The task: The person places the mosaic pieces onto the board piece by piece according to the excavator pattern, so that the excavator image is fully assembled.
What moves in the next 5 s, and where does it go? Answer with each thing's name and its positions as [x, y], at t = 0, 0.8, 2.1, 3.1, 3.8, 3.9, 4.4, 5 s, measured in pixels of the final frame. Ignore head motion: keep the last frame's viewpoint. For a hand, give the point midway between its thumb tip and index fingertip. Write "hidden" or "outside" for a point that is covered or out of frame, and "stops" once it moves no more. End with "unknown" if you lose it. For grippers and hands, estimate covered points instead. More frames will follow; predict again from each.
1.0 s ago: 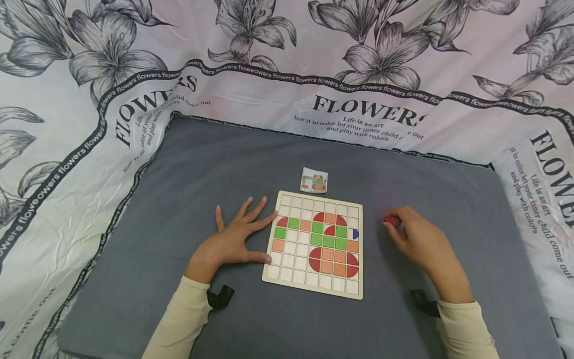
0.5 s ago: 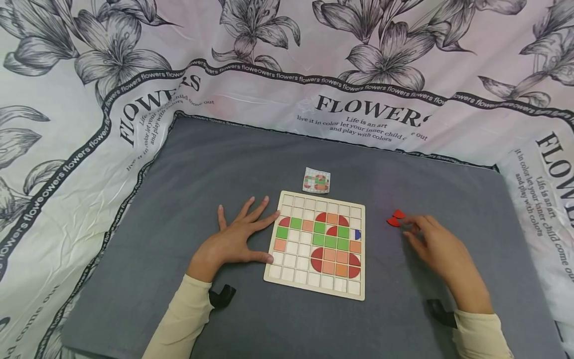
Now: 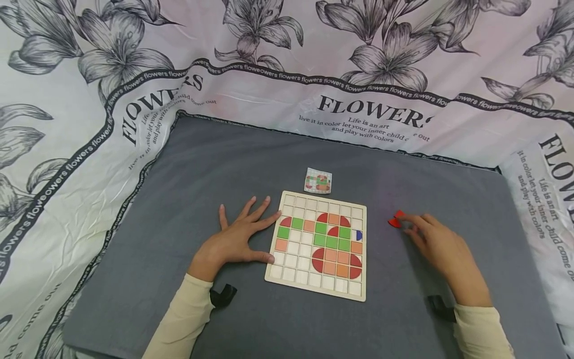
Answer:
red quarter-circle mosaic piece: [395, 222] [394, 222] [330, 231] [284, 253] stops
right hand: [405, 226] [402, 225] [337, 234] [293, 252] stops

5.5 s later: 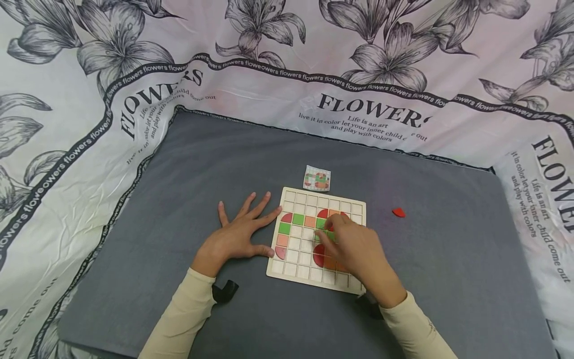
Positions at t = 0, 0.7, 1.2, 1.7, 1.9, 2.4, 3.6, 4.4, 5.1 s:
red quarter-circle mosaic piece: [399, 212] [399, 212] [401, 212] [400, 210] [401, 209] [399, 212] [358, 179] [351, 184] [344, 195]
right hand: [327, 233] [396, 220] [405, 220] [406, 214] [404, 212] [401, 213] [376, 187] [355, 184] [347, 197]

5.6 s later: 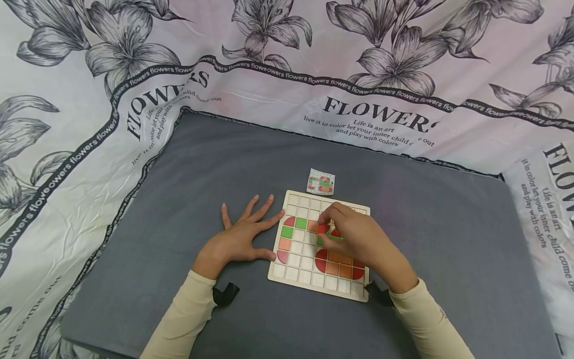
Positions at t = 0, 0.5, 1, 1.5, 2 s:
red quarter-circle mosaic piece: [320, 228] [300, 255] [294, 259] [294, 259] hidden
right hand: [327, 231] [304, 253] [297, 258] [296, 258] unknown

